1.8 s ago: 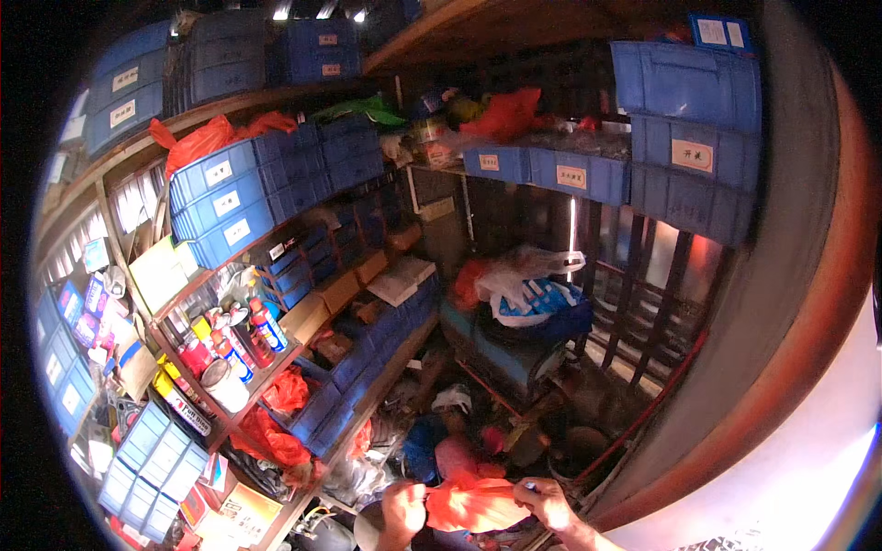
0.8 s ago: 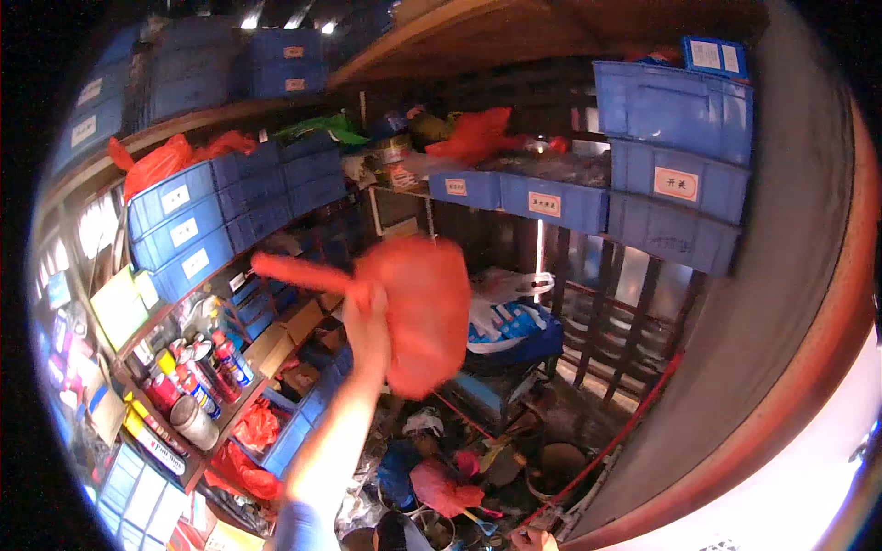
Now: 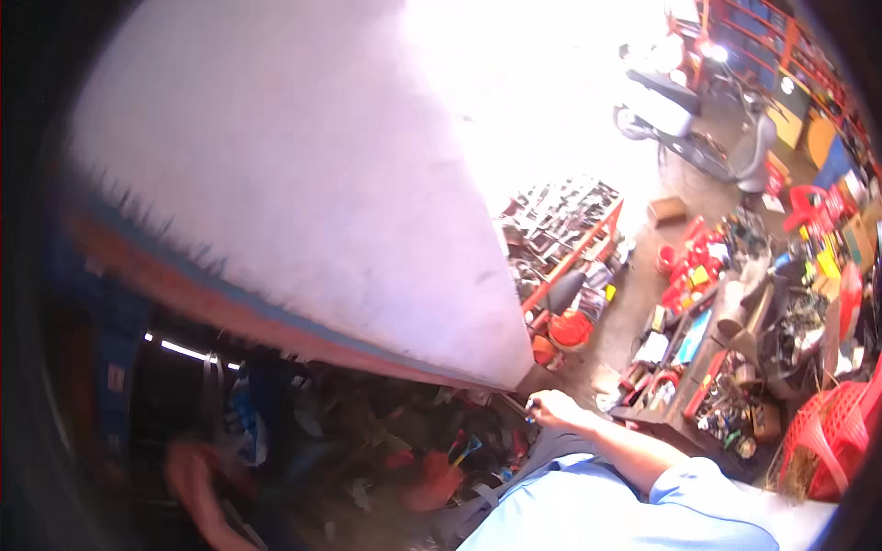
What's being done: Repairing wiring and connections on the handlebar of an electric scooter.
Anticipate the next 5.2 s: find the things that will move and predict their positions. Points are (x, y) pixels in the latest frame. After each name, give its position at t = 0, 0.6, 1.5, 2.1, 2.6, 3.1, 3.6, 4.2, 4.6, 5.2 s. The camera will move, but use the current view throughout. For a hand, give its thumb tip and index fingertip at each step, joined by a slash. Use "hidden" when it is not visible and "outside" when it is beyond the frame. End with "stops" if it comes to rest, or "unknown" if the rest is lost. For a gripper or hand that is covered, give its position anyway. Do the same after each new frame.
thin black cable with switch end: (531, 406) (609, 299) (631, 291) (712, 218) (673, 143) (627, 108) (582, 71) (558, 45) (584, 41) (634, 51)
left hand: (197, 459)/(201, 451) (569, 346)/(572, 338) (612, 299)/(613, 296) (680, 223)/(677, 229) (643, 145)/(645, 149) (596, 128)/(599, 131) (553, 96)/(551, 97) (569, 52)/(569, 54) (579, 41)/(580, 43) (636, 44)/(634, 45)
right hand: (531, 409)/(530, 408) (604, 301)/(592, 295) (652, 269)/(637, 274) (751, 213)/(745, 211) (714, 142)/(709, 143) (653, 89)/(652, 90) (599, 65)/(598, 66) (571, 51)/(571, 52) (586, 43)/(587, 44) (632, 58)/(631, 59)

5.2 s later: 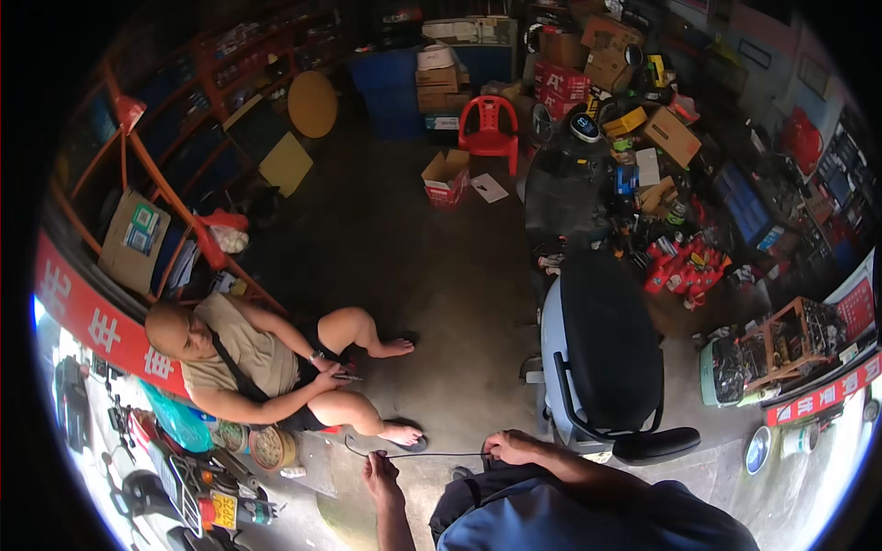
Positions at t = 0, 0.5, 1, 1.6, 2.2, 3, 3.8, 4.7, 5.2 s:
thin black cable with switch end: (430, 453) (419, 310) (472, 190) (482, 167) (496, 175) (515, 179) (514, 208) (514, 198) (524, 165)
left hand: (369, 452)/(381, 457) (386, 273)/(386, 273) (468, 198)/(466, 199) (488, 163)/(486, 169) (505, 176)/(504, 175) (527, 180)/(526, 180) (519, 179)/(528, 184) (515, 171)/(522, 175) (518, 170)/(519, 174)
right hand: (492, 451)/(487, 452) (492, 336)/(496, 339) (479, 182)/(475, 188) (480, 164)/(480, 169) (493, 173)/(490, 177) (514, 184)/(511, 183) (542, 165)/(541, 166) (548, 153)/(549, 154) (550, 151)/(550, 152)

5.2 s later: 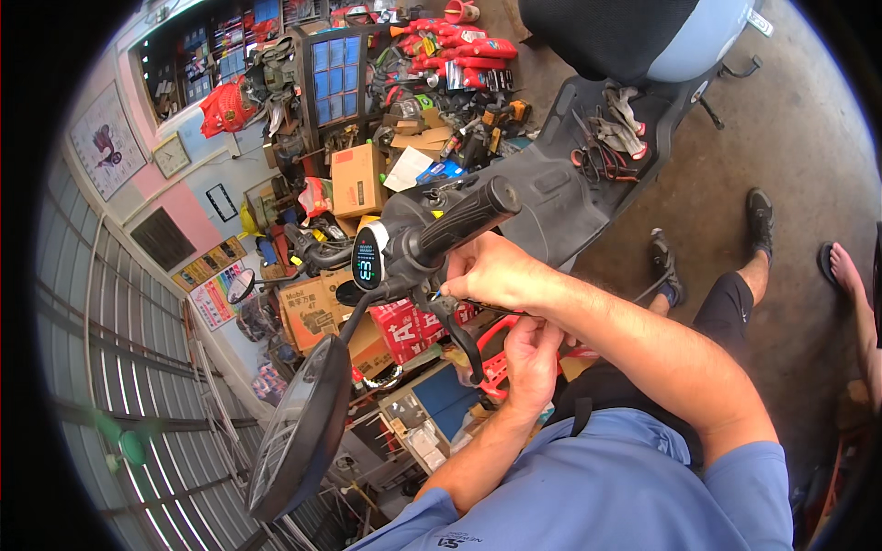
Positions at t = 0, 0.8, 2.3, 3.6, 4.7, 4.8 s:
thin black cable with switch end: (531, 317) (513, 326) (506, 330) (511, 327) (527, 320) (528, 320)
left hand: (555, 321)/(561, 309) (551, 338)/(564, 336) (545, 343)/(555, 344) (559, 333)/(570, 321) stops
right hand: (452, 289)/(456, 285) (452, 290)/(457, 287) (449, 296)/(455, 291) (468, 310)/(451, 287) (493, 302)/(470, 271) (493, 301)/(470, 270)

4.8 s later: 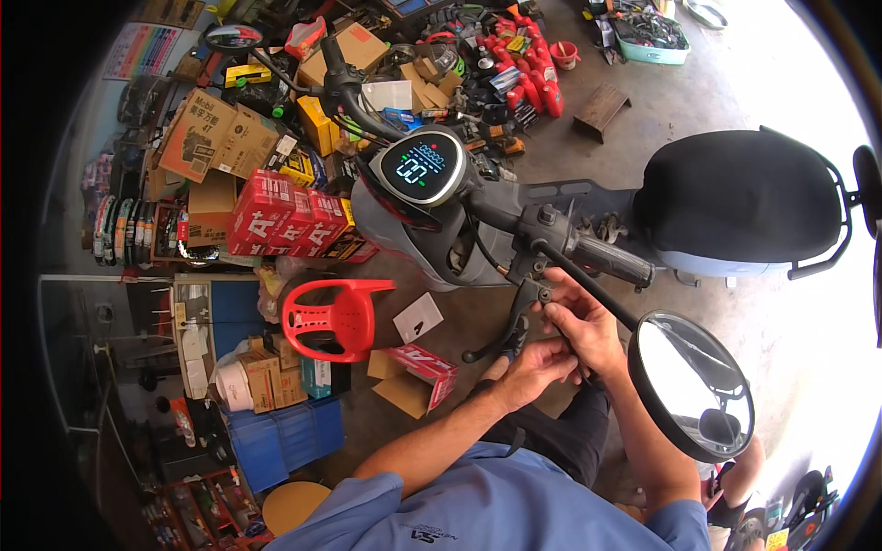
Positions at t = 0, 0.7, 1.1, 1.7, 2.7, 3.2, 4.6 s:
thin black cable with switch end: (564, 339) (568, 337) (553, 293) (541, 283) (546, 291) (557, 290) (547, 289)
left hand: (575, 357)/(583, 360) (569, 362)/(577, 360) (486, 265)/(491, 256) (515, 269)/(516, 255) (515, 267)/(515, 253) (479, 261)/(473, 256) (511, 266)/(517, 254)
right hand: (550, 310)/(547, 274) (552, 302)/(542, 274) (555, 301)/(544, 279) (562, 302)/(557, 280) (562, 297)/(561, 297) (563, 287)/(563, 290) (570, 303)/(569, 305)

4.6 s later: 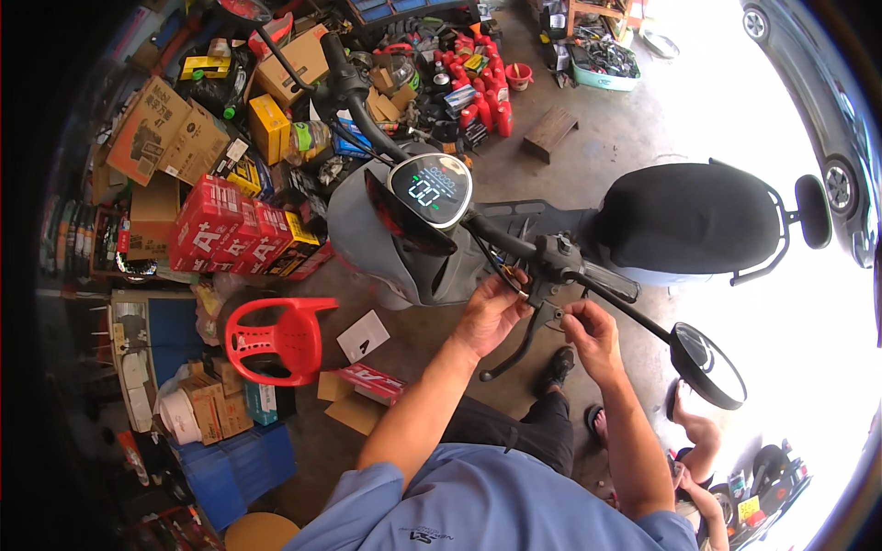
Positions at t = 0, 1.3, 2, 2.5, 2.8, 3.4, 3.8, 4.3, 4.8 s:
thin black cable with switch end: (549, 309) (553, 311) (527, 343) (523, 343) (523, 346) (528, 348) (531, 351) (534, 350) (524, 348)
left hand: (518, 288)/(523, 278) (418, 314)/(422, 308) (506, 284)/(512, 279) (501, 282)/(504, 284) (503, 286)/(504, 291) (508, 289)/(509, 291) (505, 289)/(509, 288) (512, 282)/(511, 285) (511, 279)/(509, 283)
right hand: (567, 319)/(565, 321) (568, 304)/(564, 292) (564, 291)/(558, 294) (558, 289)/(556, 293) (561, 293)/(558, 296) (555, 290)/(555, 291) (563, 295)/(557, 294) (561, 300)/(555, 293) (559, 302)/(553, 292)

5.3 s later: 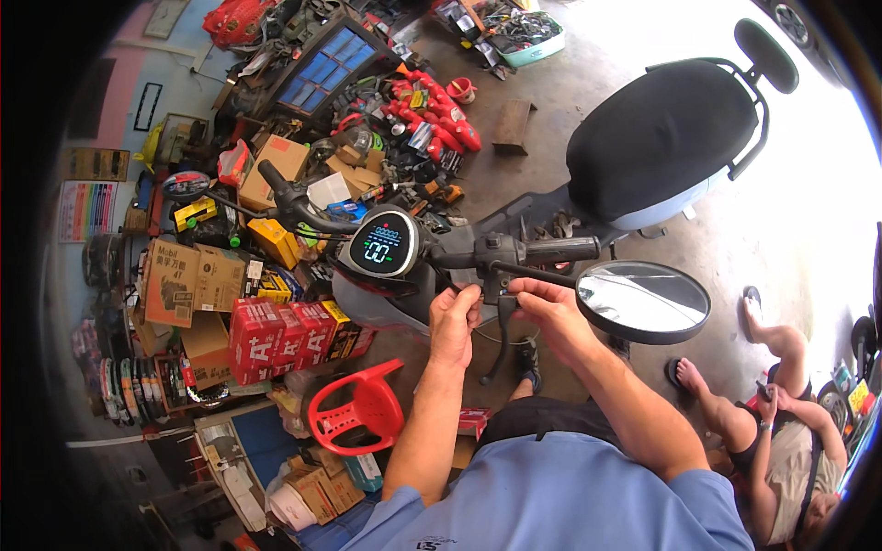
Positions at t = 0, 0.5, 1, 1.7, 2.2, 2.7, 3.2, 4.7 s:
thin black cable with switch end: (507, 342) (510, 340) (508, 333) (503, 338) (489, 335) (500, 338) (547, 320) (540, 327)
left hand: (476, 288)/(475, 292) (476, 288)/(477, 291) (474, 287)/(474, 291) (475, 288)/(476, 290) (470, 287)/(478, 291) (469, 286)/(475, 282) (466, 285)/(468, 292) (473, 292)/(459, 301)
right hand: (525, 295)/(515, 286) (522, 299)/(514, 287) (519, 303)/(513, 292) (520, 303)/(511, 294) (519, 298)/(509, 292) (531, 311)/(527, 296) (514, 355)/(504, 343) (495, 358)/(487, 344)

